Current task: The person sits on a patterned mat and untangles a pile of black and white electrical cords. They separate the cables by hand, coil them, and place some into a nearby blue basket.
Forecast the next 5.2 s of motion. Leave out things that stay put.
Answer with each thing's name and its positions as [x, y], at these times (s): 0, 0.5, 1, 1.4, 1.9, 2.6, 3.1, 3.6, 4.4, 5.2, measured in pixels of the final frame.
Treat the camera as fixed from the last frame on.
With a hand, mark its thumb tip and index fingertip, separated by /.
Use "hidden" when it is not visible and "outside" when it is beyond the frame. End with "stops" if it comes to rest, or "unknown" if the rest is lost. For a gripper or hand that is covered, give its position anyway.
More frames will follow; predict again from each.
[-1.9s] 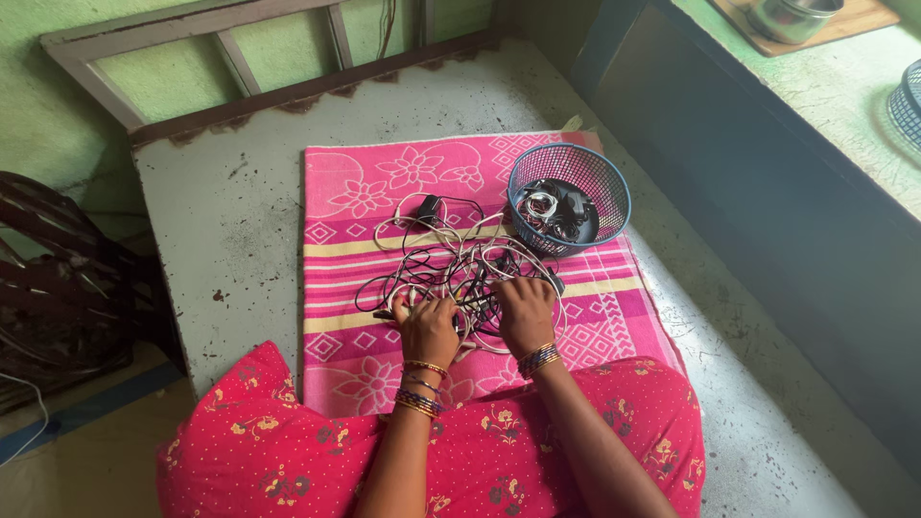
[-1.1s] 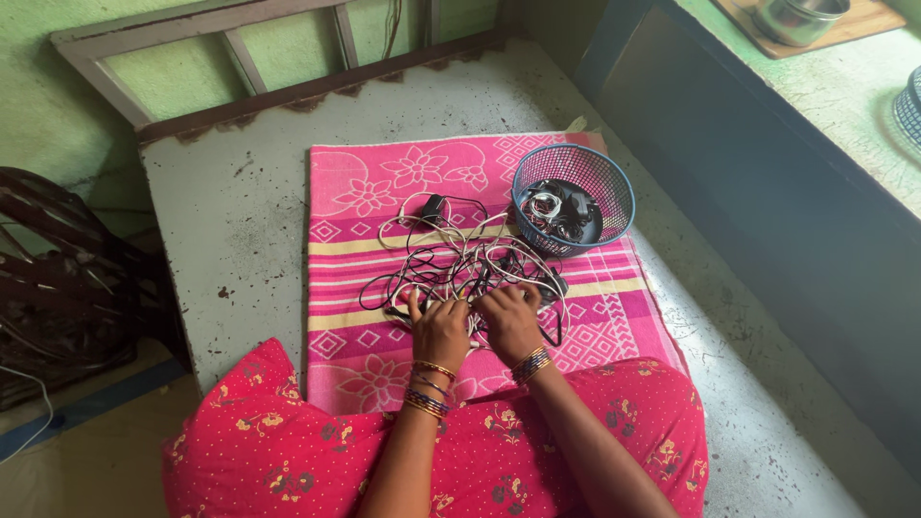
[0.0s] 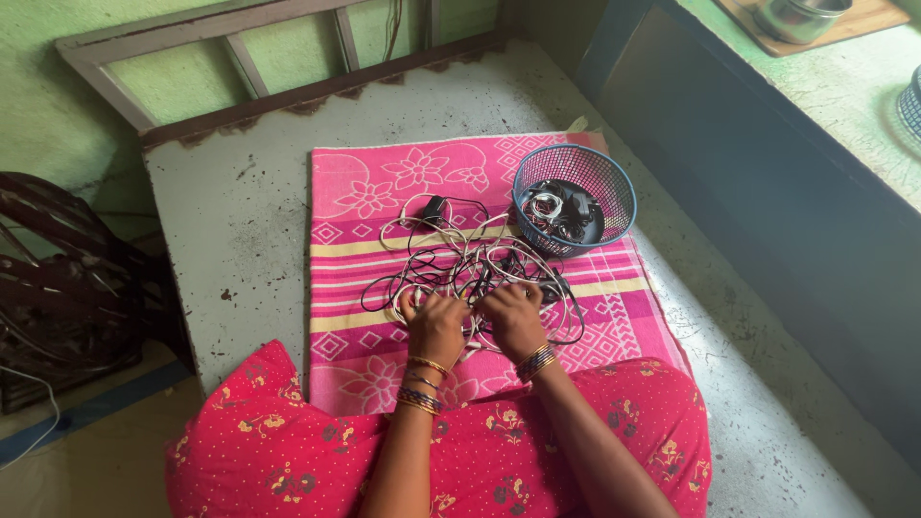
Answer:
left hand: [460, 307]/[464, 315] [460, 315]/[464, 308] [458, 315]/[463, 308] [463, 311]/[467, 311] [453, 309]/[463, 297] [466, 311]/[471, 301] [455, 302]/[464, 289] [457, 303]/[461, 296] [455, 312]/[464, 310] [459, 308]/[459, 302]
right hand: [488, 309]/[478, 309] [485, 310]/[478, 303] [481, 311]/[472, 302] [477, 311]/[484, 310] [476, 312]/[479, 307] [481, 311]/[488, 311] [504, 293]/[508, 294] [500, 304]/[498, 285] [478, 307]/[471, 294] [508, 293]/[501, 296]

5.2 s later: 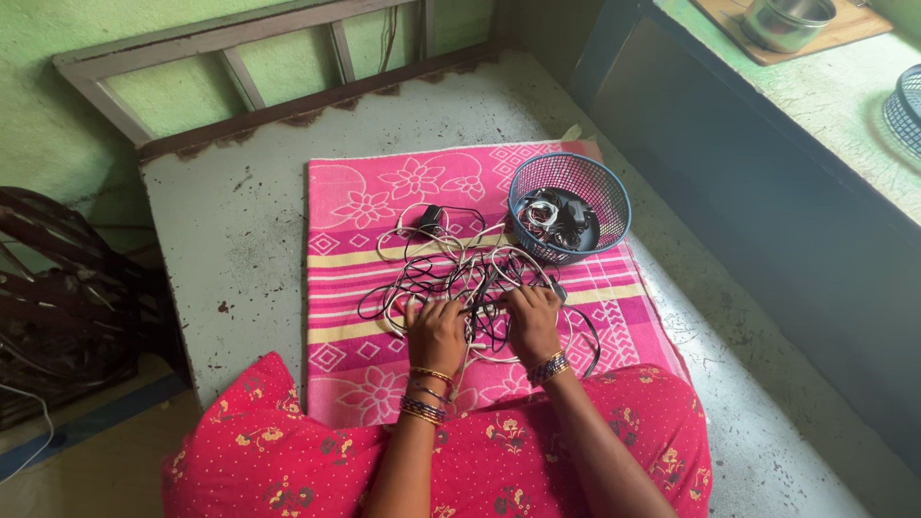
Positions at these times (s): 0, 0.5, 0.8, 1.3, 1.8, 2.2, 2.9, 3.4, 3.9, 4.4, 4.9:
left hand: [459, 316]/[459, 309] [443, 304]/[452, 304] [465, 305]/[473, 310] [471, 315]/[468, 323] [472, 311]/[469, 314] [477, 313]/[472, 313] [495, 327]/[488, 319] [490, 312]/[498, 303] [470, 321]/[470, 318] [463, 319]/[469, 318] [486, 332]/[489, 324]
right hand: [508, 300]/[500, 303] [528, 295]/[528, 293] [517, 301]/[524, 274] [492, 321]/[482, 314] [532, 297]/[525, 281] [504, 304]/[504, 304] [547, 287]/[540, 283] [518, 296]/[520, 296] [478, 320]/[478, 315] [475, 322]/[479, 315] [513, 293]/[505, 296]

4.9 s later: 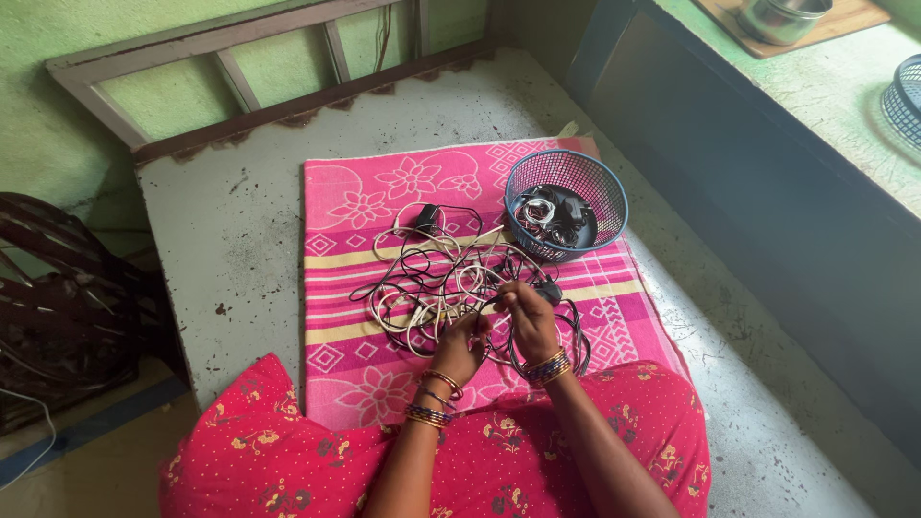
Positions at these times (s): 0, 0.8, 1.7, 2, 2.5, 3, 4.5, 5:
left hand: [481, 333]/[484, 325] [463, 318]/[463, 317] [440, 311]/[444, 316] [467, 324]/[464, 327] [458, 321]/[458, 323] [470, 321]/[466, 323] [465, 322]/[460, 325] [468, 331]/[472, 331]
right hand: [507, 294]/[499, 296] [498, 311]/[499, 300] [498, 309]/[502, 309] [479, 325]/[475, 322] [484, 322]/[475, 315] [480, 324]/[476, 318] [488, 316]/[482, 313] [490, 316]/[481, 308]

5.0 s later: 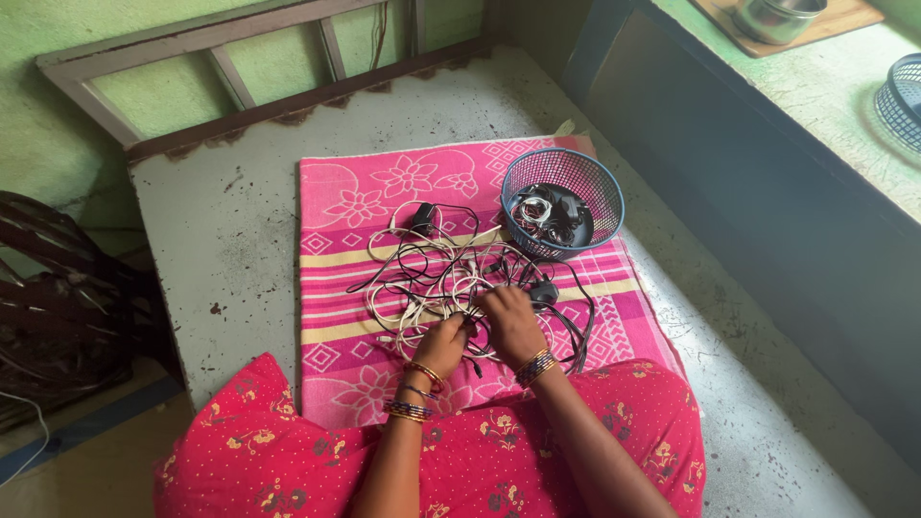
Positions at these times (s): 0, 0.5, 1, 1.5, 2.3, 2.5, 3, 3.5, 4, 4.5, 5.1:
left hand: [465, 327]/[469, 327] [435, 312]/[439, 305] [396, 288]/[402, 286] [447, 299]/[387, 277] [408, 292]/[407, 290] [468, 309]/[471, 295] [416, 304]/[418, 301] [474, 316]/[478, 310] [407, 294]/[415, 294] [428, 305]/[434, 302] [462, 306]/[462, 293]
right hand: [486, 312]/[477, 304] [495, 302]/[499, 298] [495, 302]/[506, 303] [489, 302]/[495, 302] [505, 302]/[509, 301] [486, 312]/[482, 304] [510, 302]/[511, 299] [485, 317]/[487, 315] [512, 297]/[518, 297] [496, 308]/[503, 311] [487, 311]/[498, 319]

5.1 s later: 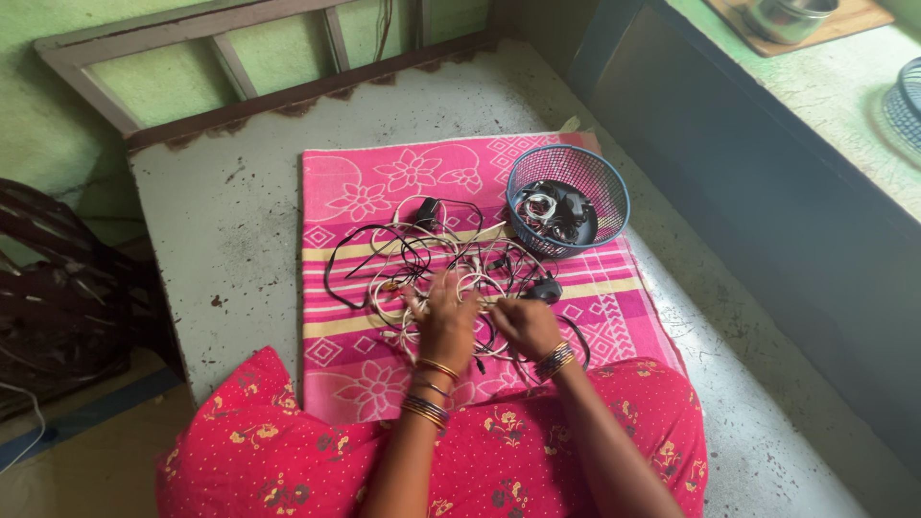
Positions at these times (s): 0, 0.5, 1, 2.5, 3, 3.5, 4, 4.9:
left hand: [467, 304]/[467, 291] [411, 298]/[417, 292] [444, 310]/[457, 307] [427, 293]/[427, 295] [430, 296]/[440, 295] [456, 300]/[460, 304] [466, 309]/[472, 301] [490, 328]/[480, 328]
right hand: [491, 310]/[503, 318] [512, 302]/[521, 314] [503, 307]/[507, 311] [520, 294]/[524, 292] [508, 302]/[514, 309] [504, 307]/[507, 315] [513, 297]/[503, 307] [529, 291]/[535, 253]

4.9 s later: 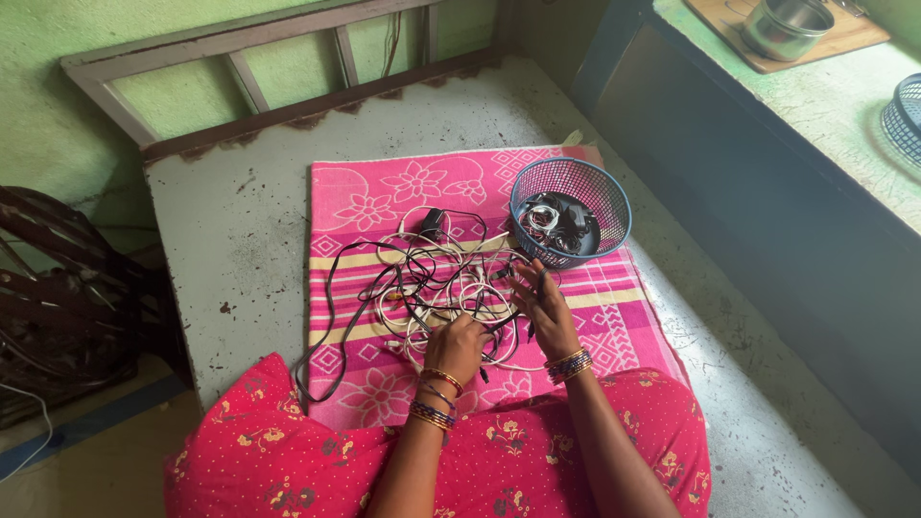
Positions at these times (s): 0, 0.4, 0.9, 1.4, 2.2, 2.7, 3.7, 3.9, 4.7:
left hand: [491, 335]/[480, 336] [485, 334]/[471, 326] [468, 307]/[449, 317] [477, 322]/[471, 321] [490, 335]/[475, 336] [462, 322]/[462, 326] [497, 350]/[493, 343] [495, 361]/[497, 360] [441, 313]/[449, 310]
right hand: [529, 299]/[535, 261] [492, 335]/[489, 307] [482, 344]/[464, 351] [568, 283]/[545, 264] [505, 311]/[506, 281] [471, 338]/[476, 350] [553, 285]/[533, 271] [526, 295]/[530, 270] [472, 341]/[485, 351]

